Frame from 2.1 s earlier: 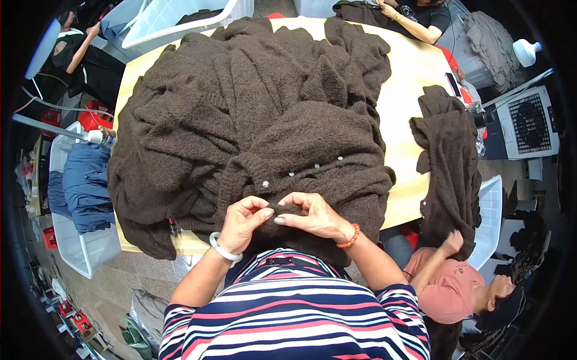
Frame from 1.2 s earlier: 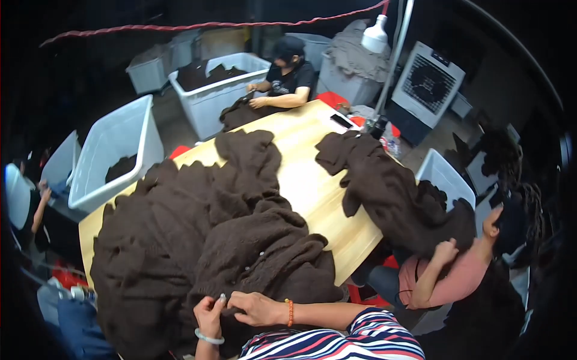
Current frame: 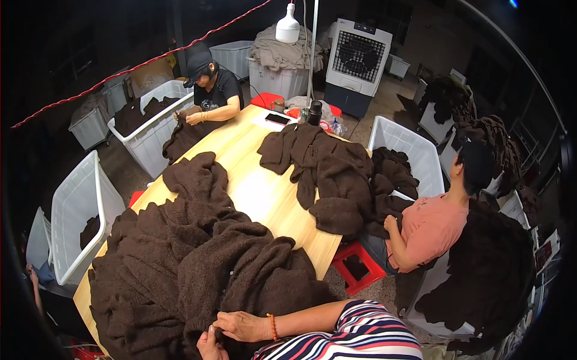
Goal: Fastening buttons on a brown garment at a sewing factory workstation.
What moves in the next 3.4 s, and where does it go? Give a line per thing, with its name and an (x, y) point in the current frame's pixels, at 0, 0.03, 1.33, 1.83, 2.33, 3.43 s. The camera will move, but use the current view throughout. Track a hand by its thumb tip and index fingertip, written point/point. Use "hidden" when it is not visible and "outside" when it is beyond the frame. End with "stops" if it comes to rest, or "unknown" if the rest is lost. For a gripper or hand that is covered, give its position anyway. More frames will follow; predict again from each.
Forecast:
brown knit cardigan with buttons: (245, 288) (246, 288) (250, 281) (242, 283) (227, 297) (232, 287)
left hand: (211, 328)/(216, 328) (211, 328)/(216, 329) (219, 333)/(217, 330) (216, 334)/(217, 334) (232, 344)/(230, 341) (226, 328)/(220, 325)
right hand: (224, 332)/(217, 326) (224, 332)/(218, 327) (230, 335)/(224, 329) (228, 337)/(221, 333) (242, 340)/(236, 335) (246, 339)/(237, 334)

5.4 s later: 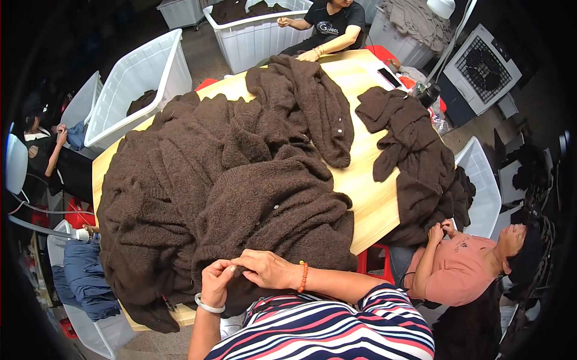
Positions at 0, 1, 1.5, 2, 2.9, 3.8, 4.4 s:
brown knit cardigan with buttons: (275, 220) (264, 221) (258, 225) (255, 227) (254, 227) (253, 225) (260, 223)
left hand: (233, 267)/(234, 263) (241, 279)/(239, 267) (237, 269)/(239, 267) (238, 265)/(239, 264) (236, 272)/(236, 267) (247, 268)/(249, 261) (230, 244)/(230, 231)
right hand: (245, 274)/(233, 261) (249, 273)/(243, 262) (252, 272)/(243, 264) (256, 263)/(246, 258) (242, 269)/(245, 267) (256, 260)/(251, 256) (256, 264)/(251, 259)

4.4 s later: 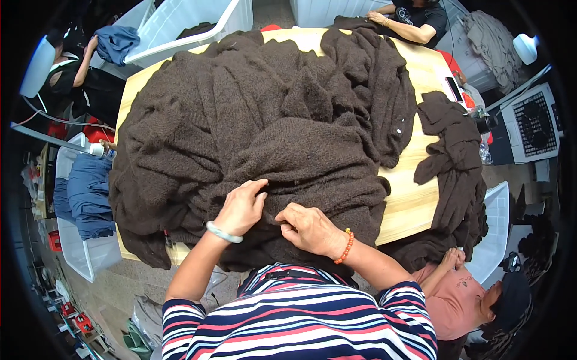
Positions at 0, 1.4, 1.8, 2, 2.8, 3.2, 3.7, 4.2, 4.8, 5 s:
brown knit cardigan with buttons: (302, 184) (292, 185) (295, 186) (295, 186) (300, 185) (307, 188) (312, 189) (313, 190) (301, 186) (304, 187)
left hand: (261, 196)/(265, 183) (273, 193)/(271, 191) (279, 195)/(274, 192) (278, 193)/(276, 190) (275, 200)/(277, 200) (272, 200)/(268, 201) (270, 207)/(269, 206) (274, 217)/(277, 208) (270, 214)/(272, 212) (273, 215)/(275, 213)
right hand: (284, 226)/(281, 219) (285, 219)/(283, 213) (288, 217)/(285, 212) (289, 216)/(285, 211) (280, 221)/(278, 213) (279, 221)/(279, 216) (277, 221)/(278, 215) (283, 217)/(283, 206) (287, 220)/(284, 211) (286, 223)/(284, 216)

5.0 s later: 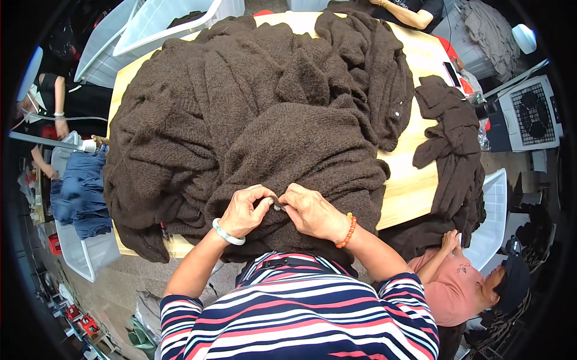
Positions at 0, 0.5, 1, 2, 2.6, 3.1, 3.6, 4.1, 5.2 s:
brown knit cardigan with buttons: (302, 171) (303, 175) (304, 171) (305, 173) (291, 174) (305, 172) (306, 171) (309, 172) (315, 170)
left hand: (271, 200)/(273, 199) (250, 196)/(251, 182) (280, 204)/(288, 196) (295, 189)/(296, 184) (302, 190)/(302, 191) (294, 199)/(297, 190) (285, 196)/(289, 192) (272, 193)/(266, 190) (303, 201)/(307, 196)
right hand: (285, 209)/(283, 201) (297, 203)/(297, 196) (297, 207)/(296, 200) (295, 211)/(294, 201) (308, 202)/(306, 196) (304, 198)/(305, 186) (306, 203)/(302, 194) (310, 202)/(313, 195) (323, 207)/(323, 200)

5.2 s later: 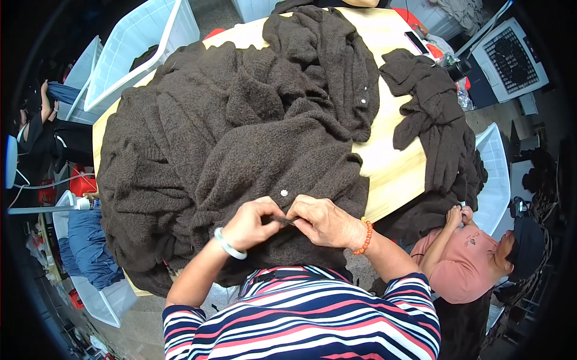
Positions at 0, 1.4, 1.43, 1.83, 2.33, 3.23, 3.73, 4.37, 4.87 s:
brown knit cardigan with buttons: (281, 187) (277, 187) (276, 187) (273, 187) (278, 187) (262, 193) (262, 191) (278, 190) (280, 190)
left hand: (278, 219)/(281, 213) (297, 209)/(292, 206) (297, 208)/(292, 206) (301, 209)/(294, 205) (292, 205)/(290, 207) (297, 197)/(296, 202) (288, 207)/(291, 202) (283, 210)/(286, 207) (288, 214)/(286, 205)
right hand: (296, 222)/(294, 216) (300, 221)/(299, 215) (301, 220)/(299, 214) (303, 222)/(301, 215) (299, 217)/(297, 210) (302, 208)/(298, 198) (300, 211)/(298, 203) (302, 215)/(297, 209) (294, 207)/(298, 210)

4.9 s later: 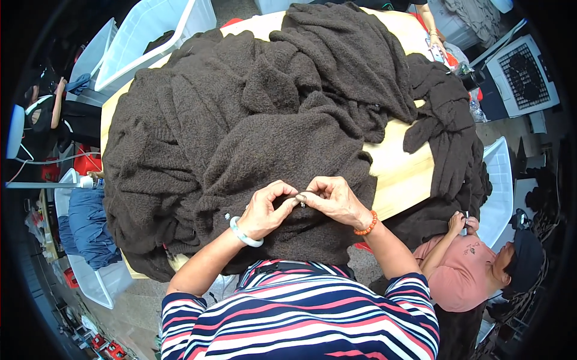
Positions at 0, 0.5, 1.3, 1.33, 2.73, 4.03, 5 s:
brown knit cardigan with buttons: (290, 180) (289, 183) (303, 192) (307, 189) (240, 188) (271, 172) (269, 162)
left hand: (295, 205)/(295, 196) (293, 214)/(290, 184) (332, 208)/(333, 161) (331, 199)/(333, 157) (145, 190)/(148, 177) (246, 216)/(241, 199) (222, 211)/(219, 207)
right hand: (303, 197)/(306, 201) (307, 204)/(318, 201) (342, 159)/(326, 127) (341, 150)/(329, 124) (323, 79)/(320, 67) (392, 95)/(387, 83) (227, 213)/(230, 209)

